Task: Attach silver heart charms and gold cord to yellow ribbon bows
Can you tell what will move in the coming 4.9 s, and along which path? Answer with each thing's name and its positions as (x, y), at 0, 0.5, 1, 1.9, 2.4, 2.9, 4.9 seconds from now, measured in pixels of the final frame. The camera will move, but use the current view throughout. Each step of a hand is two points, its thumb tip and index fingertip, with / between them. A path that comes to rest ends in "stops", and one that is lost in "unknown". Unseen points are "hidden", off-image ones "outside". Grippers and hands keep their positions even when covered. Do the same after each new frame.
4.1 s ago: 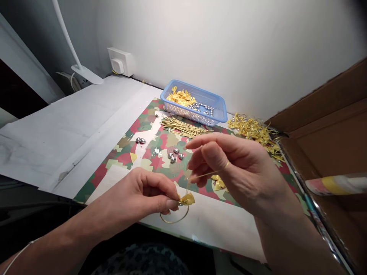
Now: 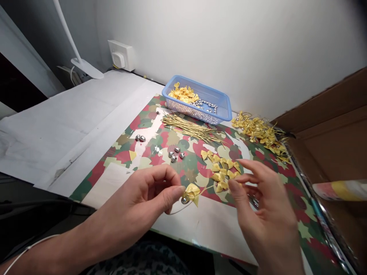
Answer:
yellow ribbon bow with silver charm and gold cord loop: (190, 193) (191, 190) (189, 179) (177, 178) (177, 173) (171, 167) (193, 225)
needle with thin yellow thread: (221, 182) (211, 189) (198, 199) (190, 200) (229, 209) (262, 217) (295, 154)
left hand: (186, 183)/(177, 200) (188, 184)/(181, 199) (184, 180)/(177, 182) (176, 176)/(169, 177) (173, 174)/(170, 174) (165, 174)/(158, 165) (169, 216)/(182, 238)
right hand: (234, 182)/(234, 169) (208, 195)/(204, 204) (208, 201)/(197, 209) (197, 196)/(207, 219) unknown

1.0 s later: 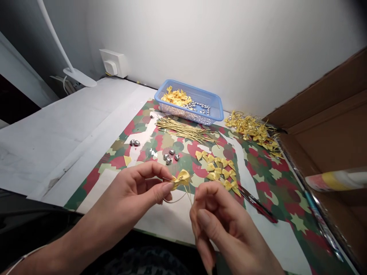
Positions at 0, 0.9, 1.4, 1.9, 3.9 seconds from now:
yellow ribbon bow with silver charm and gold cord loop: (181, 180) (170, 179) (170, 175) (163, 170) (186, 225)
needle with thin yellow thread: (190, 199) (184, 201) (223, 207) (256, 213) (281, 150)
left hand: (176, 181)/(170, 184) (168, 178)/(162, 179) (166, 176)/(164, 176) (156, 177)/(151, 169) (164, 218)/(175, 238)
right hand: (198, 200)/(190, 208) (190, 196)/(200, 218) unknown

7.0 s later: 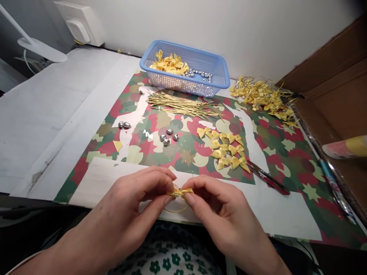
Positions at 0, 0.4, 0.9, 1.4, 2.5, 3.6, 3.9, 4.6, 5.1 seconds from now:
needle with thin yellow thread: hidden hidden hidden hidden hidden (192, 188) (204, 186) (191, 202) (187, 201)
left hand: (167, 191)/(175, 200) (168, 185)/(177, 198) (173, 180)/(174, 197) (178, 190)/(178, 202) (176, 185)/(182, 192) (174, 191)/(176, 206) (174, 189)/(176, 201) (172, 189)/(175, 194) (172, 188)/(172, 195)
right hand: (186, 192)/(176, 196) (184, 192)/(179, 198) (185, 193)/(180, 200) (187, 192)/(181, 192) (192, 190)/(180, 197) (184, 192)/(187, 193) (193, 187)/(191, 188) (209, 191)/(190, 200) (208, 197)/(186, 201)

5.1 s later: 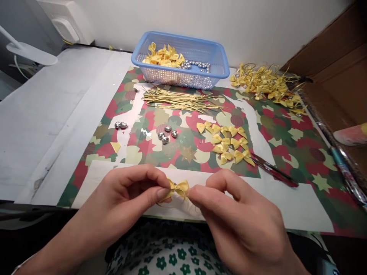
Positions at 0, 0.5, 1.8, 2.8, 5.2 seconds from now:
needle with thin yellow thread: (188, 200) (182, 196) (179, 193) (178, 197) (198, 182)
left hand: (172, 187)/(172, 195) (172, 184)/(166, 189) (172, 180)/(166, 187) (172, 185)/(167, 195) (174, 181)/(173, 191)
right hand: (209, 195)/(187, 200) (195, 200)/(182, 202) (196, 198)/(184, 216) (194, 194)/(182, 206) (239, 183)/(224, 178)

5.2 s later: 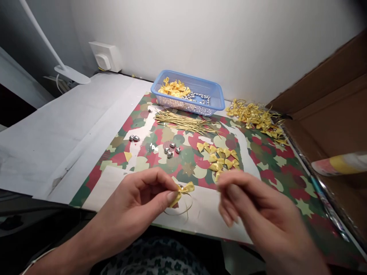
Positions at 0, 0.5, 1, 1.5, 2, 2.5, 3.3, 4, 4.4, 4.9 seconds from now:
yellow ribbon bow with silver charm and gold cord loop: (181, 191) (184, 187) (177, 179) (175, 183) (180, 185) (176, 184) (175, 188) stops
needle with thin yellow thread: (198, 191) (189, 198) (179, 201) (185, 194) (169, 205) (175, 198) (172, 205) stops
left hand: (179, 189)/(178, 196) (181, 184)/(178, 188) (171, 182)/(169, 184) (167, 184)/(172, 189) (177, 189)/(176, 196) (174, 190)/(177, 198) (174, 185)/(173, 194) stops
right hand: (229, 194)/(218, 189) (197, 177)/(193, 194) (177, 207)/(174, 226) (192, 195)/(187, 213) (177, 218)/(162, 221) (193, 192)/(177, 193) (195, 187)/(181, 194) (189, 188)/(180, 189) (192, 187)/(181, 190) (191, 187)/(180, 187)

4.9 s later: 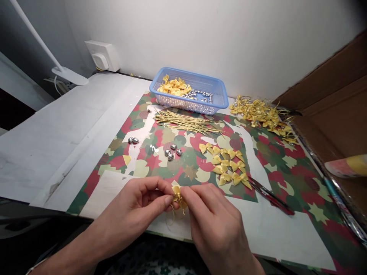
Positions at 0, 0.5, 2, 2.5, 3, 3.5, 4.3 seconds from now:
yellow ribbon bow with silver charm and gold cord loop: (178, 196) (174, 195) (171, 186) (173, 186) (176, 182) (171, 198) (170, 191)
needle with thin yellow thread: (173, 214) (178, 210) (212, 185) (196, 192) (177, 199) (203, 197) (225, 182)
left hand: (176, 193)/(176, 201) (175, 192)/(175, 200) (169, 187)/(167, 193) (173, 187)/(170, 193) (169, 189)/(175, 194) (167, 199)/(167, 208) (164, 191)/(160, 201)
right hand: (193, 194)/(181, 193) (191, 195)/(180, 196) (230, 163)/(230, 174) (177, 188)/(178, 204) (182, 202)/(177, 220) (211, 189)/(208, 189) (238, 184)/(235, 189)

